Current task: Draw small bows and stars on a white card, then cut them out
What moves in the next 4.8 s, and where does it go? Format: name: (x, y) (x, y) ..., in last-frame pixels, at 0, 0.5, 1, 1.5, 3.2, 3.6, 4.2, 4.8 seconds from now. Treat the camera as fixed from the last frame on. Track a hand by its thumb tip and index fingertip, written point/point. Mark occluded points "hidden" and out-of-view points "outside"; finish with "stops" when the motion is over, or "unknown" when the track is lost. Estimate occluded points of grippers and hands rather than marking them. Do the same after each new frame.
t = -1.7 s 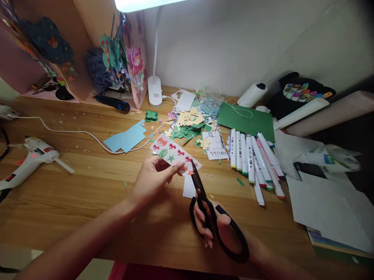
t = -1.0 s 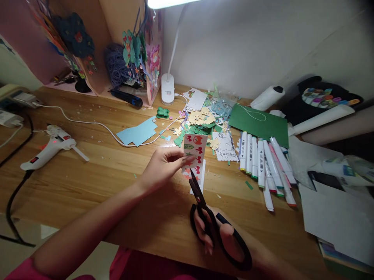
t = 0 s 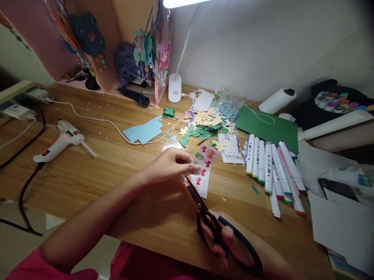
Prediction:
black scissors: (208, 215) (209, 216) (213, 209) (214, 209) (216, 204) (217, 207) (219, 208) (221, 210)
card strip with bows and stars: (203, 164) (202, 166) (197, 150) (197, 150) (234, 168) (239, 178) (237, 182) (237, 183)
left hand: (204, 169)/(188, 176) (204, 170)/(186, 176) (202, 154)/(191, 165) (202, 155)/(192, 165) (209, 164)/(203, 172) (212, 172)/(201, 174) stops
right hand: (225, 230)/(209, 242) (224, 228)/(211, 242) (239, 222)/(208, 230) (235, 222)/(208, 229) (230, 218)/(209, 225) (249, 226)/(211, 229) (250, 228)/(212, 229) (244, 227)/(214, 226)

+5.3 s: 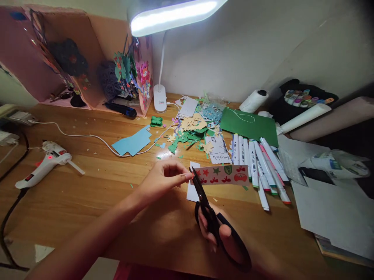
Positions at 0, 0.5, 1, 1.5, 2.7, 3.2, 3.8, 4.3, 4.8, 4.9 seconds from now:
black scissors: (208, 211) (207, 209) (207, 208) (207, 208) hidden (206, 210) (207, 207) (209, 201) stops
card strip with bows and stars: (221, 175) (223, 177) (222, 173) (213, 170) (191, 181) stops
tiny red paper cutout: hidden hidden hidden hidden (187, 176) (189, 177) (189, 175) (161, 158) (167, 157) (168, 156)
left hand: (197, 175)/(190, 180) (199, 181)/(191, 186) (201, 181)/(191, 186) (199, 179)/(190, 184) (190, 174)/(183, 180) (191, 177)/(183, 182) (190, 174)/(181, 180) (163, 159)/(157, 162) (166, 156)/(165, 159) (166, 153)/(165, 157)
right hand: (228, 230)/(207, 229) (228, 225)/(205, 230) (226, 224)/(205, 232) (224, 223)/(209, 232) unknown

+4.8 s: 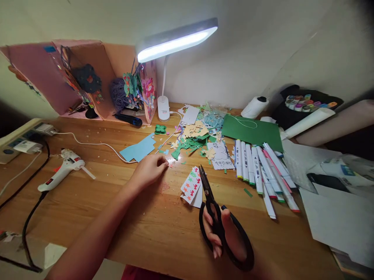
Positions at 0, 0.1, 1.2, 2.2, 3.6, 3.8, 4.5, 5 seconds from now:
black scissors: (212, 206) (213, 205) (208, 211) (206, 211) (210, 210) (212, 207) (217, 206) (215, 206)
card strip with bows and stars: (191, 185) (191, 185) (180, 159) (183, 168) (185, 167) (188, 167) (193, 175) (189, 169)
left hand: (170, 162)/(168, 165) (170, 159)/(168, 163) (185, 164)/(185, 173) (193, 172)/(190, 177) (190, 170)/(187, 171) (187, 167)/(184, 168) (196, 183)/(195, 176) (189, 170)/(185, 167)
right hand: (226, 211)/(207, 225) (227, 211)/(208, 225) (232, 218)/(204, 232) (223, 217)/(200, 233) (222, 219)/(205, 230) (228, 220)/(206, 226) (235, 218)/(210, 227) (230, 217)/(209, 226)

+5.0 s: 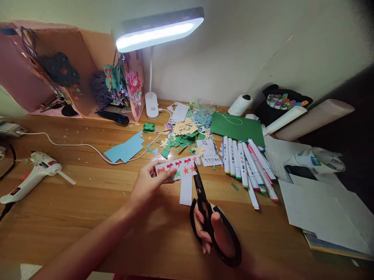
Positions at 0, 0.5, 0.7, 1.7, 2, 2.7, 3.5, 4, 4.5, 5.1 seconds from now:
black scissors: (204, 204) (197, 214) (196, 216) (193, 222) (193, 221) (198, 209) (199, 207) (200, 207) (194, 217) (190, 223)
card strip with bows and stars: (177, 169) (169, 164) (169, 165) (167, 168) (167, 167) (172, 167) (174, 170) (173, 169) (168, 166) (172, 171)
left hand: (178, 170)/(174, 166) (169, 157)/(164, 159) (169, 158)/(164, 159) (171, 160)/(164, 164) (170, 160)/(164, 164) (175, 166)/(168, 165) (178, 170)/(170, 168) (177, 168)/(170, 168) (173, 162)/(168, 167) (176, 167)/(172, 174)
right hand: (218, 215)/(198, 225) (204, 222)/(195, 231) (204, 227)/(194, 234) (195, 234)/(193, 242) (196, 235)/(194, 243) (218, 224)/(193, 232) (216, 215)/(194, 227) (215, 215)/(196, 226) (205, 229)/(195, 241) (205, 236)/(193, 250)

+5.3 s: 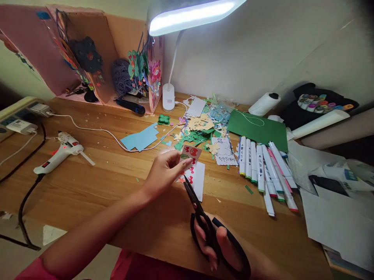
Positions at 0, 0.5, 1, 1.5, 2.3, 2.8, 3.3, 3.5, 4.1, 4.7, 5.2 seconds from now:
black scissors: (202, 216) (203, 216) (201, 218) (200, 219) (204, 215) (205, 213) (205, 213) (204, 213) (206, 214) (205, 217) (209, 207)
card strip with bows and stars: (188, 164) (188, 164) (191, 171) (190, 173) (187, 163) (184, 161) (187, 164) (186, 162) (186, 162) (196, 170) (199, 160)
left hand: (192, 160)/(187, 168) (192, 160)/(184, 169) (195, 166)/(188, 174) (195, 170)/(174, 172) (191, 159)/(185, 167) (187, 159)/(186, 161) (191, 161)/(188, 165) (191, 160)/(188, 163) (190, 160)/(187, 162) (197, 164)/(191, 171) (183, 149)/(184, 162)
right hand: (221, 230)/(201, 243) (221, 231)/(202, 241) (215, 232)/(204, 246) (212, 230)/(205, 244) (215, 225)/(206, 239) (221, 219)/(206, 237) (227, 226)/(204, 239) (224, 223)/(204, 238) (221, 227)/(204, 237) (218, 230)/(206, 243) (221, 213)/(206, 227)

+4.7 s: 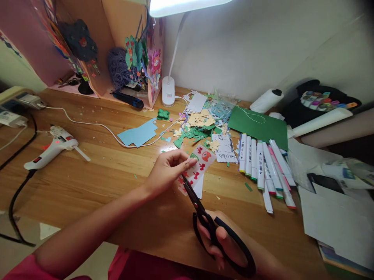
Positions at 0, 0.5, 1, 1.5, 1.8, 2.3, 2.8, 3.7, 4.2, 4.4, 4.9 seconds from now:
black scissors: (205, 215) (210, 204) (211, 204) (210, 206) (210, 207) (208, 209) (209, 207) (208, 209) stops
card strip with bows and stars: (197, 167) (200, 157) (219, 164) (215, 180) stops
left hand: (198, 161)/(191, 168) (183, 145)/(184, 159) (197, 160)/(194, 166) (196, 159)/(190, 165) (197, 159)/(190, 165) (197, 161)/(189, 167) (198, 160)/(188, 168) (196, 161)/(183, 170) stops
right hand: (219, 229)/(205, 240) (222, 212)/(206, 224) (227, 213)/(208, 224) (225, 219)/(208, 229) (225, 219)/(207, 229) (235, 224)/(205, 233) (234, 224)/(205, 231) (235, 226)/(204, 232) (230, 227)/(206, 236) (229, 230)/(209, 238) (227, 227)/(207, 233)

